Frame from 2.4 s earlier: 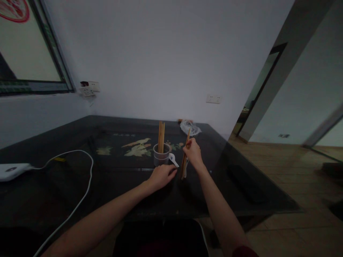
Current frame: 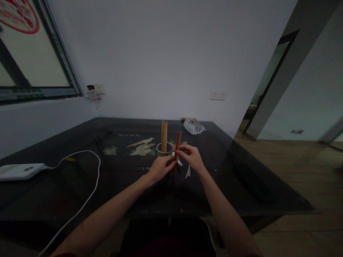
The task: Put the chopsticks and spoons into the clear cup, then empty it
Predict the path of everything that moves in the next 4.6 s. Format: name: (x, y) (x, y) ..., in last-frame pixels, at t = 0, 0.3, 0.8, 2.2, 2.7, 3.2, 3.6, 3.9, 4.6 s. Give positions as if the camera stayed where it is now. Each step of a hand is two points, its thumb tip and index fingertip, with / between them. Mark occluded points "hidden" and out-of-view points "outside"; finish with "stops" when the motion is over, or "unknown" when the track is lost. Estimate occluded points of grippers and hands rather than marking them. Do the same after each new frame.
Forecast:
bunch of wooden chopsticks: (177, 150) (177, 150) (177, 150) (183, 152) (182, 128) (172, 133) (171, 136) stops
left hand: (176, 162)/(177, 162) (176, 162)/(177, 163) (176, 162)/(175, 164) (168, 162)/(163, 150) stops
right hand: (176, 151)/(176, 151) (176, 152)/(176, 151) (175, 152)/(177, 152) (183, 146)/(184, 147) (184, 122)/(185, 124) (170, 130)/(171, 132) (169, 135)/(170, 136) stops

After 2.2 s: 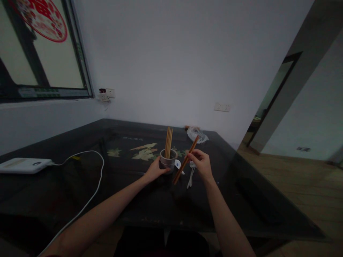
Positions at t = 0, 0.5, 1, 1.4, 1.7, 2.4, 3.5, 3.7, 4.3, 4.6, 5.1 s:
bunch of wooden chopsticks: (186, 161) (188, 137) (177, 140) (175, 143) stops
right hand: (187, 155)/(188, 156) (191, 132)/(191, 133) (174, 138)/(175, 139) (173, 142)/(174, 143) (172, 143)/(173, 144) (172, 143)/(173, 145) stops

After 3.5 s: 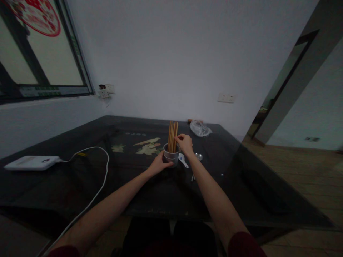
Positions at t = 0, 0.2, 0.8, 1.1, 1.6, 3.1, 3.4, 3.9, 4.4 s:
left hand: (173, 164)/(170, 152) (173, 164)/(170, 152) (172, 164)/(170, 151) (172, 164)/(170, 151) (172, 164)/(169, 150) (168, 154)/(164, 143) (158, 143)/(159, 142) (165, 149)/(164, 155) (179, 168)/(175, 174)
right hand: (175, 138)/(176, 139) (175, 138)/(175, 139) (174, 139)/(174, 141) (174, 139)/(174, 141) (175, 139)/(176, 141) (196, 152)/(194, 158) (195, 153)/(193, 158) (189, 159)/(189, 161) (189, 159)/(191, 165)

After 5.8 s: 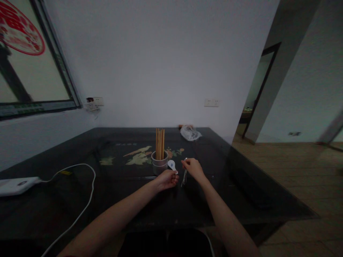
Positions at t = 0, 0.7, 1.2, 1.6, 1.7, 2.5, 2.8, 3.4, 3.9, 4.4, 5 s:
white ceramic soup spoon: (173, 166) (179, 163) (177, 164) (176, 166) (176, 167) (174, 165) (166, 156) (151, 146) (155, 149) (156, 151) (158, 155)
left hand: (178, 173)/(177, 174) (184, 176)/(183, 179) (178, 167)/(178, 169) (178, 167)/(177, 163) (177, 166)/(177, 163) (176, 164)/(175, 165) (167, 155)/(166, 156) (153, 146)/(151, 145) (154, 150)/(154, 151) (155, 152)/(154, 155) (156, 154)/(155, 158)
right hand: (182, 161)/(184, 168) (178, 161)/(182, 168) (177, 161)/(181, 168) (176, 161)/(180, 168) (176, 161)/(180, 169) (177, 160)/(179, 169) (180, 155)/(179, 164) (166, 171)/(166, 158) (160, 174)/(163, 161) stops

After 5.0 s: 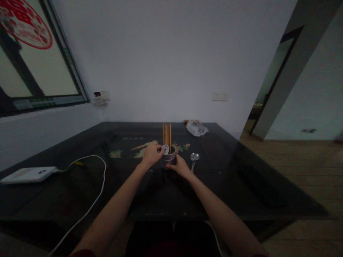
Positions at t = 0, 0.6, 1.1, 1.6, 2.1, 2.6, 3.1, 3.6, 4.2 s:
left hand: (164, 148)/(163, 153) (162, 148)/(164, 145) (161, 145)/(163, 143) (158, 143)/(160, 143) (159, 144)/(161, 143) (158, 143)/(160, 143) (160, 142)/(163, 142) (170, 151)/(173, 151) (186, 174)/(190, 174)
right hand: (167, 166)/(170, 157) (167, 166)/(171, 157) (167, 167)/(170, 156) (167, 168)/(170, 155) (168, 167)/(171, 156) (168, 167)/(171, 156) (180, 161)/(181, 152) (193, 155)/(194, 154) (194, 158)/(198, 154)

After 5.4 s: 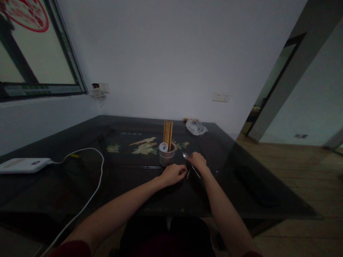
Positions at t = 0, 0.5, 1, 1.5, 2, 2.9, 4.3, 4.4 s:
metal spoon: (190, 163) (186, 151) (188, 131) (175, 139) (175, 141) stops
left hand: (184, 173)/(187, 173) (186, 169)/(189, 170) (163, 151)/(156, 138) (170, 161)/(163, 146) (170, 161)/(166, 148) stops
right hand: (187, 159)/(190, 159) (184, 147)/(186, 149) (192, 130)/(192, 132) (176, 137)/(177, 141) (174, 140)/(176, 144) (176, 141)/(176, 143) (192, 145)/(194, 148) (194, 148)/(195, 150)

